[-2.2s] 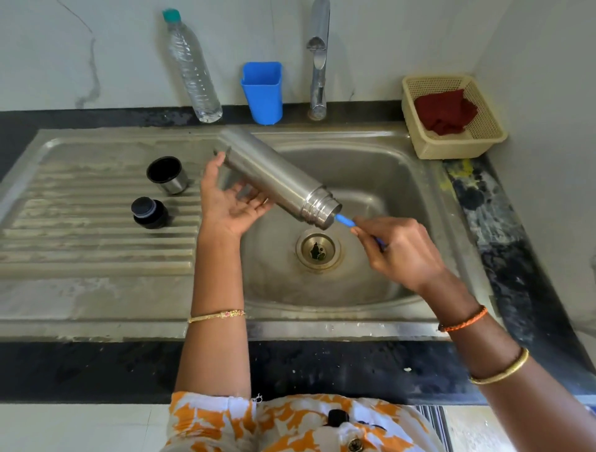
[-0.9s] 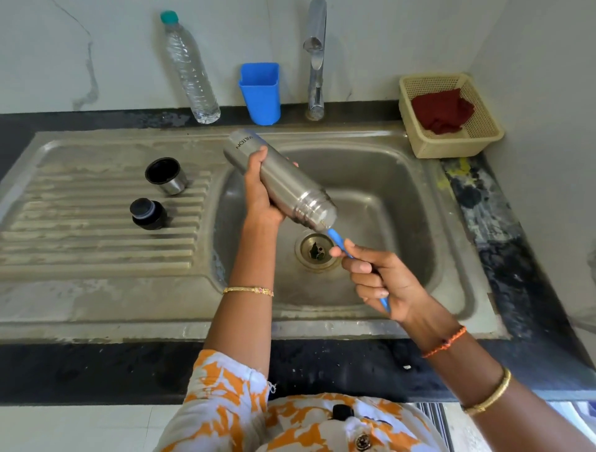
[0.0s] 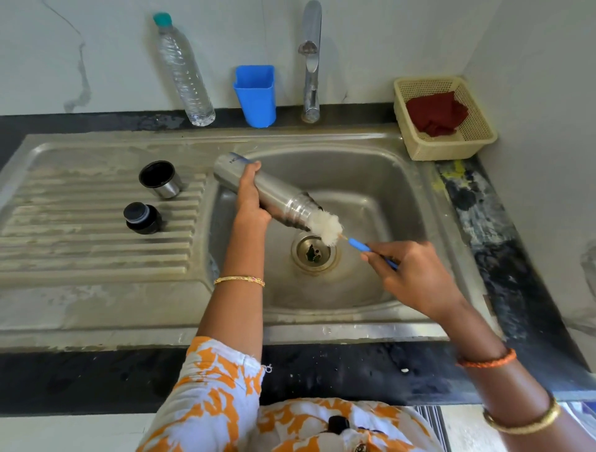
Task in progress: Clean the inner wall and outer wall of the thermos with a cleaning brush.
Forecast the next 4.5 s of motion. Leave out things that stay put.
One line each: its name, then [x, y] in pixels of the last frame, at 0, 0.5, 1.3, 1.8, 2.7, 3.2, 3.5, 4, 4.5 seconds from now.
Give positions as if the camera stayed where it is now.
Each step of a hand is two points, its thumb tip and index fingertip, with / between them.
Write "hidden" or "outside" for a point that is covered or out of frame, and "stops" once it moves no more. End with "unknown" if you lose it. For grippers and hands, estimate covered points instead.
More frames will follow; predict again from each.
stainless steel thermos: [268, 192] [266, 186] [286, 183] [277, 167] [276, 185] [275, 183] [269, 183] [293, 206] [292, 206]
blue and white bottle brush: [325, 226] [325, 227] [329, 222] [327, 231] [339, 236] [335, 239] [326, 238] [358, 243] [350, 259]
left hand: [273, 162]/[272, 180] [257, 160]/[270, 171] [304, 168]/[312, 181] [287, 159]/[306, 166] [266, 164]/[286, 165] [269, 163]/[289, 162] [264, 161]/[289, 157] [296, 173]/[288, 190] [278, 170]/[297, 185]
right hand: [365, 252]/[366, 261] [363, 253]/[363, 258] [351, 247]/[339, 229] [336, 245]/[325, 232] [379, 270]/[362, 254] [348, 259]/[330, 250] [365, 273]/[340, 267] [375, 256]/[357, 233] [357, 262]/[342, 250]

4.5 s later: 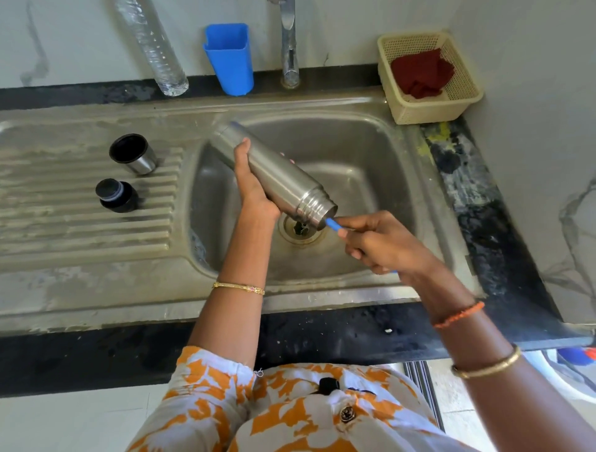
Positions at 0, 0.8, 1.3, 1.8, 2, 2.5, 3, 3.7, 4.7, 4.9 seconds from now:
stainless steel thermos: [273, 175] [268, 173] [263, 162] [258, 153] [283, 150] [275, 168] [259, 172] [260, 158] [305, 188] [290, 191]
blue and white bottle brush: [332, 225] [324, 199] [311, 203] [315, 202] [331, 205] [322, 217] [307, 203] [346, 204] [372, 123] [305, 107]
left hand: [255, 137]/[278, 153] [259, 145]/[264, 166] [257, 139]/[273, 147] [251, 131]/[271, 135] [275, 133]/[301, 145] [258, 134]/[283, 144] [279, 151]/[280, 170] [284, 141]/[282, 156] [311, 169]/[311, 192] [291, 164]/[301, 187]
right hand: [340, 228]/[324, 216] [369, 226]/[355, 205] [345, 221]/[327, 224] [355, 233]/[332, 234] [338, 212]/[321, 212] [349, 234]/[333, 228] [346, 226]/[332, 211] [414, 241]/[395, 226] [352, 201]/[376, 197] [315, 218]/[326, 167]

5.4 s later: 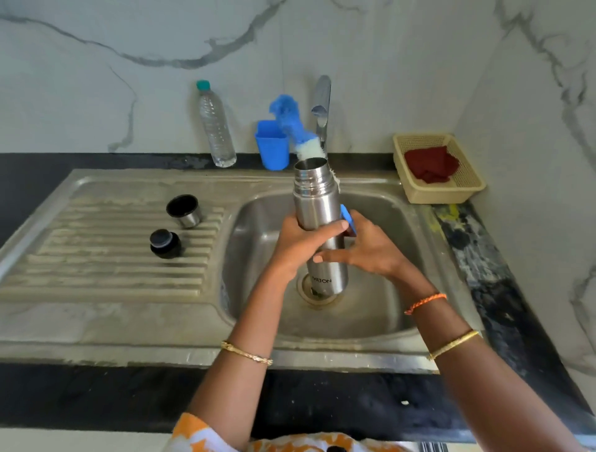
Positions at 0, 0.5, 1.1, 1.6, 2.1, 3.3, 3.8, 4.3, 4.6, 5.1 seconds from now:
stainless steel thermos: [320, 228] [288, 213] [288, 234] [270, 231] [279, 239] [299, 227] [283, 222] [280, 229] [268, 226] [283, 222]
blue and white bottle brush: [312, 151] [351, 191] [312, 172] [312, 179] [315, 188] [317, 164] [323, 177] [324, 179] [316, 186] [294, 168]
left hand: [347, 226]/[338, 212] [309, 201]/[294, 185] [326, 243]/[307, 208] [310, 230]/[286, 200] [319, 235]/[294, 211] [318, 246]/[316, 204] [305, 249]/[315, 197] [311, 246]/[312, 200] [296, 233]/[292, 191] [316, 223]/[294, 191]
right hand: [313, 259]/[329, 229] [383, 246]/[378, 255] [358, 204]/[356, 208] [356, 210]/[359, 215] [353, 230]/[352, 226] [368, 228]/[359, 223] [374, 195]/[366, 195] [359, 208]/[356, 214] [353, 222]/[351, 223] [338, 208]/[330, 192]

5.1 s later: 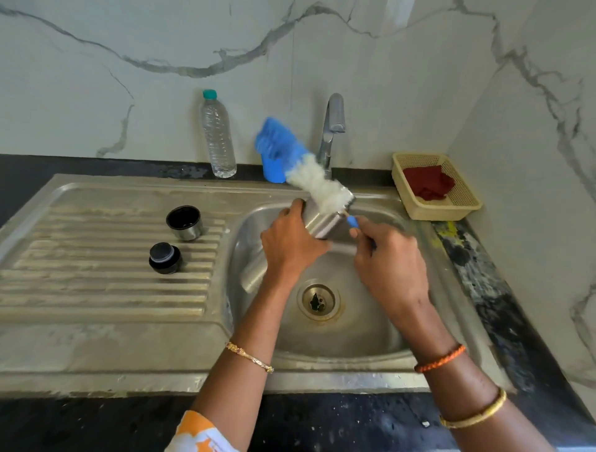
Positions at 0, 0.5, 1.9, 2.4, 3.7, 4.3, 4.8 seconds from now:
stainless steel thermos: [296, 239] [323, 212] [310, 220] [311, 236] [358, 296] [317, 253] [310, 251]
blue and white bottle brush: [318, 185] [337, 158] [296, 202] [315, 221] [408, 259] [402, 233] [311, 224]
left hand: [330, 240]/[307, 207] [346, 213]/[331, 190] [293, 198]/[289, 197] [301, 219]/[287, 212] [364, 299]/[344, 266] [275, 215]/[285, 218] [287, 216]/[282, 220]
right hand: [363, 227]/[352, 211] [357, 218]/[357, 199] [334, 263]/[329, 233] [354, 287]/[349, 256] [437, 280]/[399, 296] [411, 275]/[403, 269] [339, 285]/[335, 254]

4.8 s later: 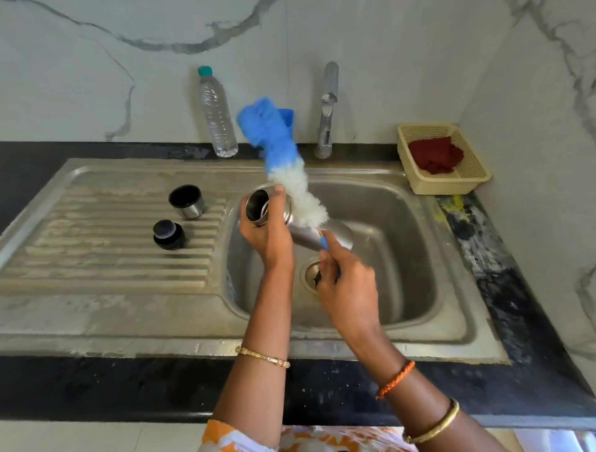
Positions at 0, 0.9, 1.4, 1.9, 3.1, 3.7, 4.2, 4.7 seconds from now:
stainless steel thermos: [300, 224] [281, 198] [295, 210] [298, 208] [282, 212] [284, 212] [294, 220] [289, 217]
blue and white bottle brush: [300, 197] [349, 223] [285, 182] [288, 185] [350, 220] [338, 225] [331, 217] [353, 221]
left hand: [277, 190]/[271, 193] [245, 167]/[239, 172] [279, 178]/[270, 182] [274, 177]/[266, 181] [248, 180]/[247, 183] [266, 186]/[267, 180] [257, 180]/[268, 172] [256, 182]/[256, 185]
right hand: [328, 257]/[325, 227] [355, 260]/[357, 243] [306, 238]/[303, 211] [308, 251]/[306, 220] [363, 256]/[352, 262] [358, 254]/[351, 262] [349, 228]/[332, 246] [369, 247]/[363, 248]

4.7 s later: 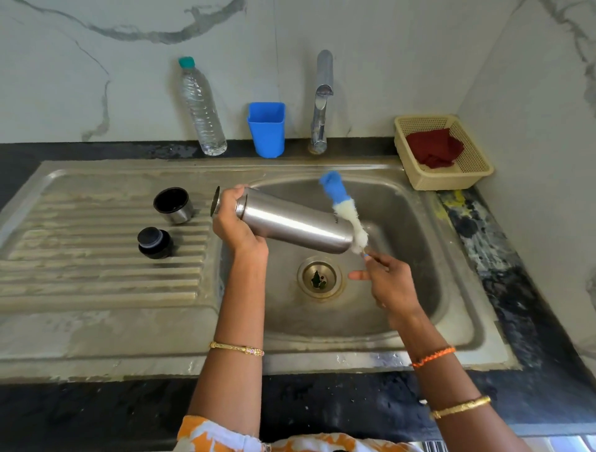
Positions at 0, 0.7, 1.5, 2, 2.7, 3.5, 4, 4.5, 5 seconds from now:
stainless steel thermos: [284, 222] [278, 215] [288, 212] [282, 223] [270, 214] [297, 225] [299, 223] [282, 220] [286, 216]
blue and white bottle brush: [352, 223] [338, 222] [330, 205] [346, 193] [314, 209] [306, 190] [309, 193] [358, 190] [357, 178]
left hand: [247, 186]/[248, 188] [259, 188]/[237, 157] [256, 191]/[260, 173] [240, 184]/[244, 190] [253, 186]/[243, 160] [289, 204]/[285, 179] [260, 184]/[266, 175] [227, 208]/[244, 200] [231, 207]/[247, 198]
right hand: [370, 249]/[363, 251] [357, 262]/[352, 244] [349, 221]/[332, 246] [354, 228]/[350, 229] [340, 249]/[334, 231] [335, 241]/[328, 218] [342, 247]/[334, 218] [372, 250]/[378, 224] [376, 240]/[383, 209]

